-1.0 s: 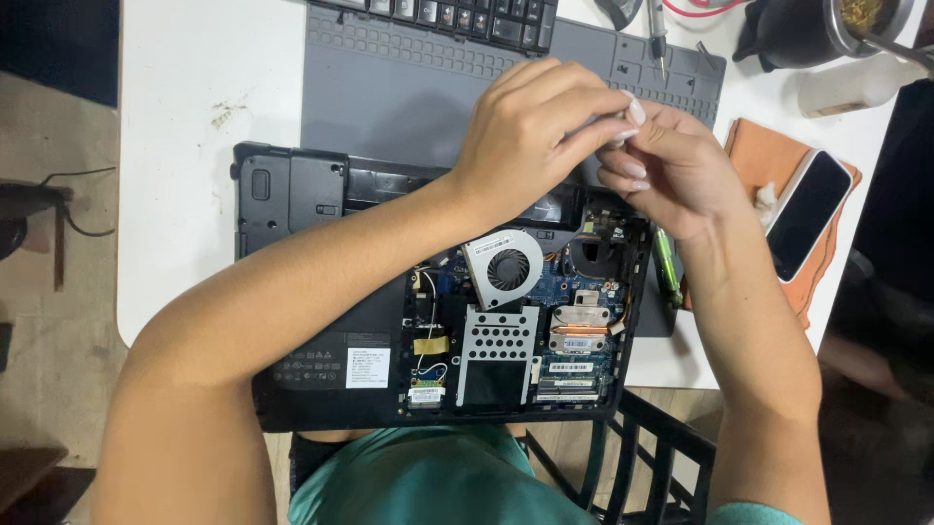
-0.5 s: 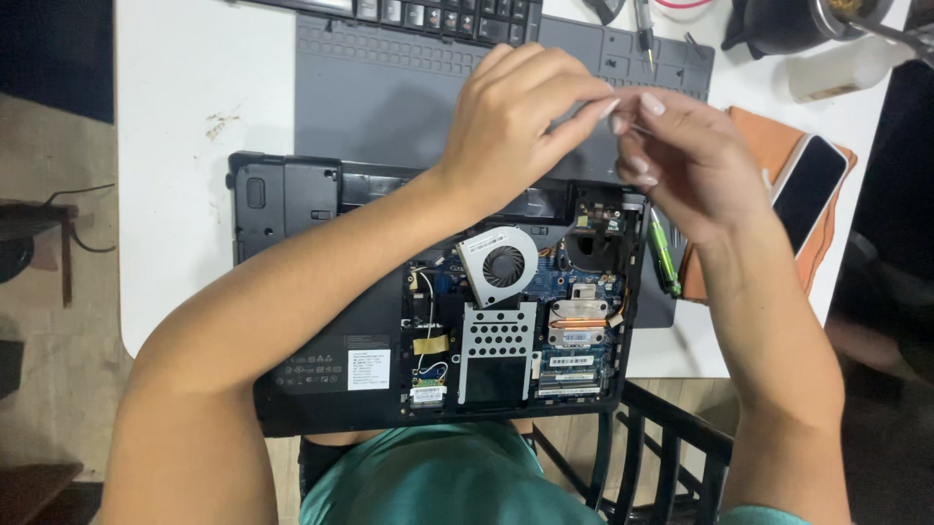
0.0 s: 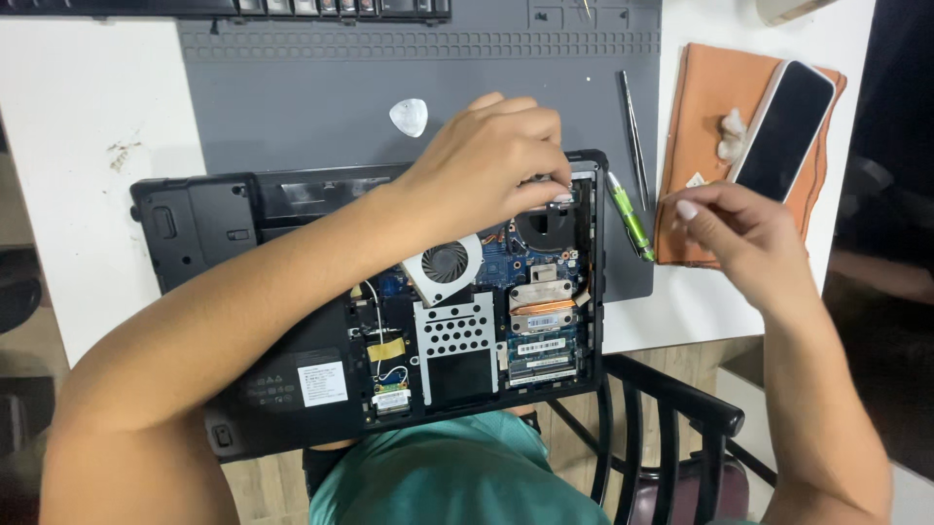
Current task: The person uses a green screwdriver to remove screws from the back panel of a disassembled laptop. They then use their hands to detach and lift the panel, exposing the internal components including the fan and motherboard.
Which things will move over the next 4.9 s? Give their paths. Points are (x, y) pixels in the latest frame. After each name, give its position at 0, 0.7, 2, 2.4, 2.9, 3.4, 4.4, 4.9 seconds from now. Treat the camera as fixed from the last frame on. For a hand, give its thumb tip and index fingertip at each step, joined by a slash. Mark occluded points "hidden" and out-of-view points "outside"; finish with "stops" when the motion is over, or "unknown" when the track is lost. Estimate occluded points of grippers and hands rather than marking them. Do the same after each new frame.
green screwdriver: (628, 213) (676, 211) (626, 263) (620, 258) (615, 251) (629, 223) stops
left hand: (567, 195)/(560, 184) (559, 187)/(549, 191) (570, 218)/(578, 194) (572, 229)/(582, 208) (575, 228)/(584, 208) (556, 180)/(560, 169) (537, 172)/(543, 176) (528, 174)/(516, 216)
right hand: (683, 209)/(669, 205) (678, 228)/(693, 227) (649, 288)/(648, 259) (642, 285)/(636, 252) (619, 266)/(607, 236) (628, 235)/(618, 218) (621, 229)/(613, 205) (621, 231)/(613, 212)

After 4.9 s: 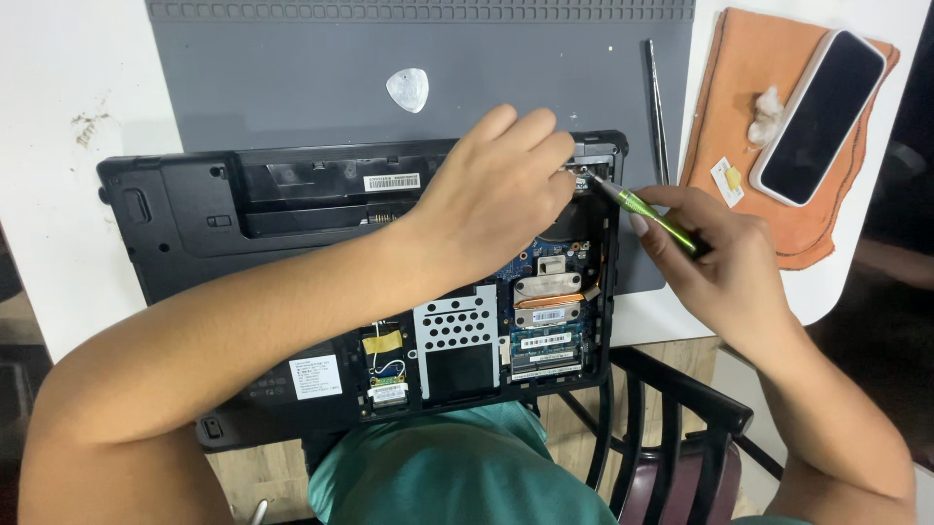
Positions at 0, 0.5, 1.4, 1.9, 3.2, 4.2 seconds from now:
green screwdriver: (645, 211) (645, 231) (673, 255) (672, 256) (650, 244) (643, 206)
left hand: (541, 159)/(526, 205) (591, 222)/(581, 186) (601, 232)/(611, 220) (596, 226)/(618, 206) (583, 216)/(618, 184) (542, 158)/(584, 157)
right hand: (641, 224)/(633, 202) (650, 248)/(637, 227) (671, 273)/(660, 242) (673, 276)/(665, 240) (650, 259)/(651, 223) (637, 218)/(634, 184)

